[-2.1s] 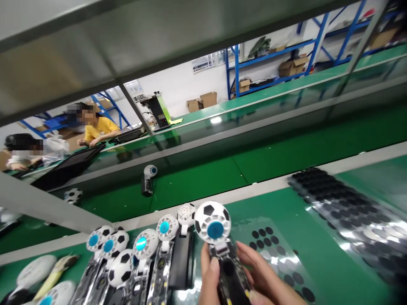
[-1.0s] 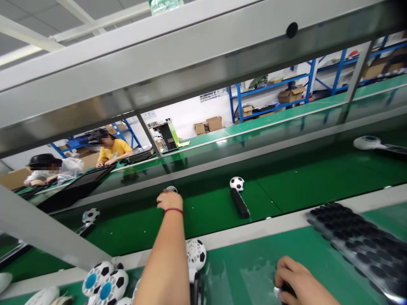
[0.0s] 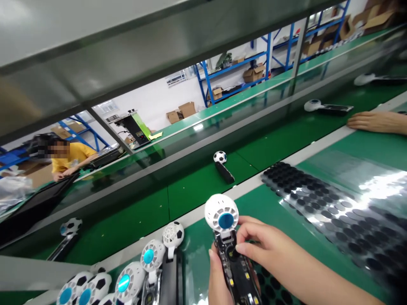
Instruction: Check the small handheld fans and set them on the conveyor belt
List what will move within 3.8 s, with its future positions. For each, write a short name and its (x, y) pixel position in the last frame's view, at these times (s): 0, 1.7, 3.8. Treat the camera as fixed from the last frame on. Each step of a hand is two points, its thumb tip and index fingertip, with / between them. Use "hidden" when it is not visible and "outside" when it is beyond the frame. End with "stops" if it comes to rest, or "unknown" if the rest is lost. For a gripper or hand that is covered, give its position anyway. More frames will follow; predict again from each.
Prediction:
white-headed handheld fan: (230, 248) (228, 259) (157, 173)
soccer-ball handheld fan: (65, 239) (65, 239) (161, 207)
left hand: (211, 245)/(228, 236) (228, 256)/(226, 241) (162, 214)/(155, 209)
right hand: (238, 245)/(246, 254) (240, 229)/(242, 241) (254, 237)/(248, 238)

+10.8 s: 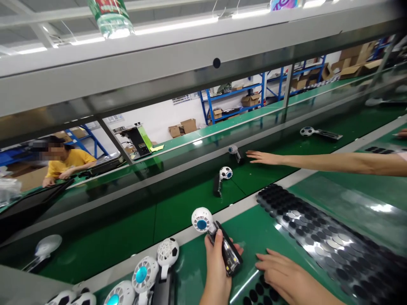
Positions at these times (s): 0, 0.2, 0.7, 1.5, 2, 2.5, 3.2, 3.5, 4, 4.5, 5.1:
white-headed handheld fan: (218, 241) (220, 240) (230, 241) (225, 239) (229, 241) (232, 242) (235, 242) (233, 242) stops
left hand: (220, 229)/(219, 233) (216, 231)/(218, 232) (216, 232)/(216, 224) (223, 230)/(219, 224) (232, 240)/(218, 226) (224, 234)/(219, 223) (224, 233)/(219, 223) (222, 232)/(219, 225) (223, 231)/(219, 223) (222, 234)/(220, 225) (222, 235)/(220, 225)
right hand: (266, 279)/(264, 289) (264, 272)/(268, 281) (235, 235)/(236, 240) (236, 224)/(241, 232) (240, 218)/(243, 225) (241, 222)/(244, 227) (239, 236)/(241, 242) (241, 235)/(245, 242) (235, 225)/(236, 231) (237, 234)/(235, 242) (236, 235)/(234, 242)

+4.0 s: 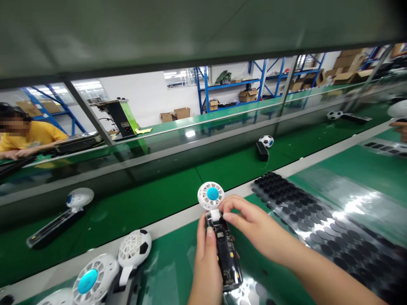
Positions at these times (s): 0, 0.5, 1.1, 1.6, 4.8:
white-headed handheld fan: (221, 237) (219, 232) (215, 231) (214, 231) (248, 155)
white-headed handheld fan: (62, 218) (62, 218) (62, 218) (62, 218) (222, 207)
left hand: (209, 223)/(205, 213) (207, 226)/(205, 215) (207, 227)/(206, 215) (207, 227)/(207, 215) (211, 207)/(230, 211)
right hand: (226, 215)/(227, 224) (227, 227)/(224, 238) (226, 228)/(223, 237) (227, 230)/(225, 239) (265, 243)/(270, 255)

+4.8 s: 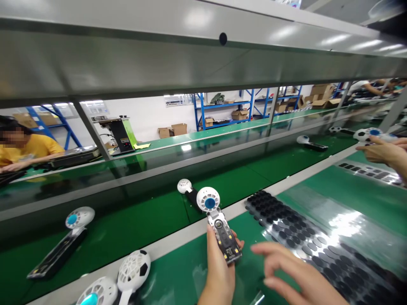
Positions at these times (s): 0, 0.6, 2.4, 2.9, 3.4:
white-headed handheld fan: (219, 225) (228, 227) (219, 221) (191, 195) (191, 193)
white-headed handheld fan: (64, 242) (64, 242) (64, 242) (64, 242) (151, 208)
left hand: (209, 226)/(226, 230) (215, 224)/(223, 220) (221, 217)/(214, 211) (189, 193)/(187, 193) (157, 204)/(154, 203)
right hand: (257, 259)/(262, 271) (233, 221)/(233, 229) unknown

